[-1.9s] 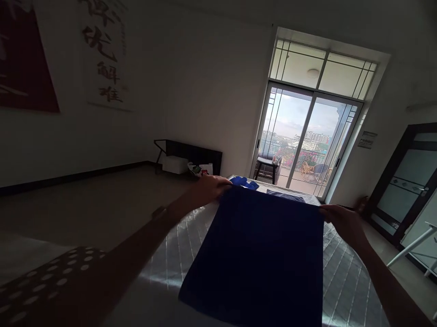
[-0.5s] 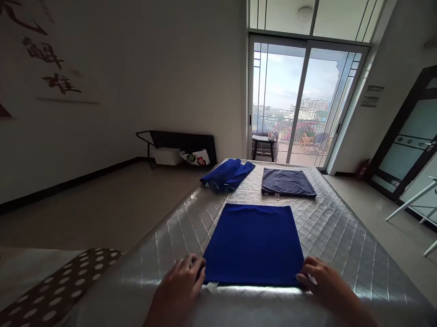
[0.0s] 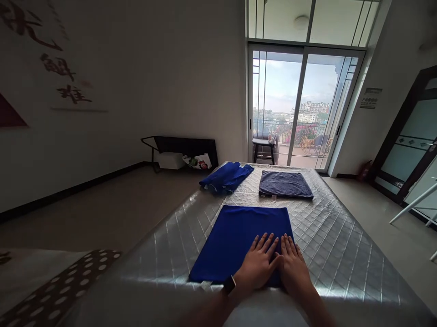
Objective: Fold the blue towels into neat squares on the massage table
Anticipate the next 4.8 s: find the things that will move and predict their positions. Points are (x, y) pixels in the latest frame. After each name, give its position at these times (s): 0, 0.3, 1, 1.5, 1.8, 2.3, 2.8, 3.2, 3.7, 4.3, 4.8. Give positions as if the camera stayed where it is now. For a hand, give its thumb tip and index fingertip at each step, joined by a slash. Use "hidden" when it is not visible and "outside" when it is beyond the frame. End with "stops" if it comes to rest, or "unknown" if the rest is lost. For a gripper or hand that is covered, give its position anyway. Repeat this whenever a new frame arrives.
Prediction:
left hand: (281, 256)/(279, 237) (228, 252)/(223, 236) (277, 222)/(277, 213) (231, 211)/(227, 205) (246, 212)/(241, 204) (243, 226)/(236, 215) (226, 227)/(220, 216) (226, 227)/(218, 216) (282, 254)/(281, 235) (222, 251)/(214, 233) (230, 247)/(225, 230)
right hand: (280, 255)/(280, 238) (276, 252)/(281, 237) (275, 217)/(277, 208) (275, 215)/(279, 208) unknown

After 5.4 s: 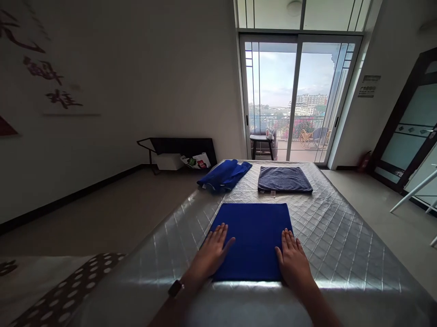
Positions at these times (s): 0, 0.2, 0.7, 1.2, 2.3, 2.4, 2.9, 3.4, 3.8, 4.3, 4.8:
left hand: (235, 240)/(230, 226) (223, 241)/(216, 227) (233, 231)/(224, 221) (265, 221)/(262, 211) unknown
right hand: (277, 246)/(281, 231) (279, 246)/(283, 231) (277, 217)/(283, 208) (278, 218)/(284, 209) (277, 212)/(279, 203) (277, 211)/(280, 203) (276, 210)/(280, 202) (275, 212)/(280, 203) (275, 212)/(280, 203) (276, 215)/(281, 206) (275, 234)/(281, 221)

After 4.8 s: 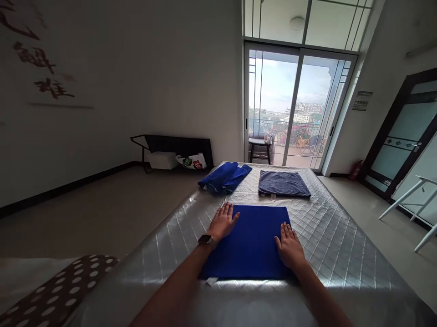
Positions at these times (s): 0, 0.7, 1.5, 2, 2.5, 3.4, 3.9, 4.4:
folded blue towel with white tag: (253, 240) (253, 240) (251, 239) (251, 238) (251, 233) (253, 244) (271, 253) (293, 263)
left hand: (241, 212)/(236, 204) (223, 241)/(220, 226) (204, 277)/(207, 273) (208, 270)/(210, 274) (206, 269)/(210, 269) (180, 251)/(192, 237) unknown
right hand: (276, 235)/(281, 223) (277, 236)/(282, 223) (302, 278)/(297, 274) (299, 268)/(296, 274) (297, 249)/(295, 250) (319, 249)/(312, 238) unknown

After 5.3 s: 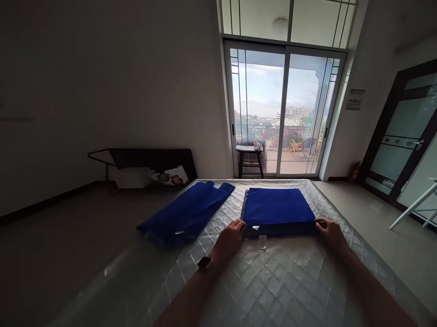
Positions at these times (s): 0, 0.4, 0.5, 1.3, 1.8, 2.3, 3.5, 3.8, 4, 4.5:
blue towel with green trim: (184, 211) (184, 211) (184, 211) (184, 211) (184, 211) (184, 211) (166, 207) (159, 205) (144, 204) (174, 226)
left hand: (243, 225)/(247, 226) (243, 227)/(248, 229) (242, 231)/(246, 233) (253, 233)/(253, 223) (273, 221)/(274, 213) (233, 218)/(228, 213) unknown
right hand: (315, 221)/(312, 221) (316, 222)/(312, 222) (316, 226)/(312, 226) (304, 226)/(302, 217) (305, 227)/(301, 216) (305, 227)/(300, 218) (309, 222)/(307, 219) (310, 222)/(309, 219) (312, 222)/(311, 220) (266, 241)/(262, 230)

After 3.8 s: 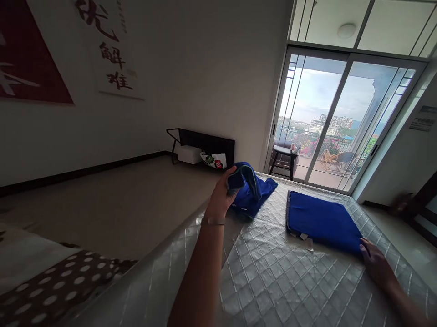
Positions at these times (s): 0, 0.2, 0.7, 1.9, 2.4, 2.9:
blue towel with green trim: (246, 186) (250, 184) (298, 208) (384, 267) (390, 257) (379, 286)
left hand: (241, 185)/(238, 169) (248, 185)/(245, 170) (306, 225)/(301, 209) outside/(369, 212) (398, 297)/(394, 220) (343, 233)/(353, 210)
right hand: (359, 244)/(355, 240) (362, 244)/(358, 241) (344, 244)/(342, 234) (390, 315)/(367, 263) (371, 281)/(361, 269) (399, 270)/(404, 302)

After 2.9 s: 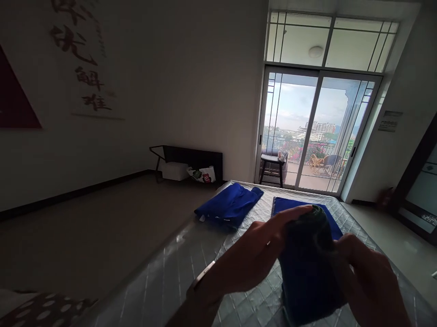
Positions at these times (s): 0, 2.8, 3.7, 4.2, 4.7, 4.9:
blue towel with green trim: (311, 263) outside outside outside stops
left hand: (285, 225)/(300, 206) (165, 201)/(175, 201) (204, 230)/(201, 235) (278, 274)/(278, 255) (299, 272)/(300, 256) (282, 264)/(280, 247)
right hand: (326, 248)/(337, 276) (422, 250)/(408, 241) (348, 259)/(348, 261) (313, 270)/(309, 254) (324, 266)/(322, 251) (324, 266)/(323, 251)

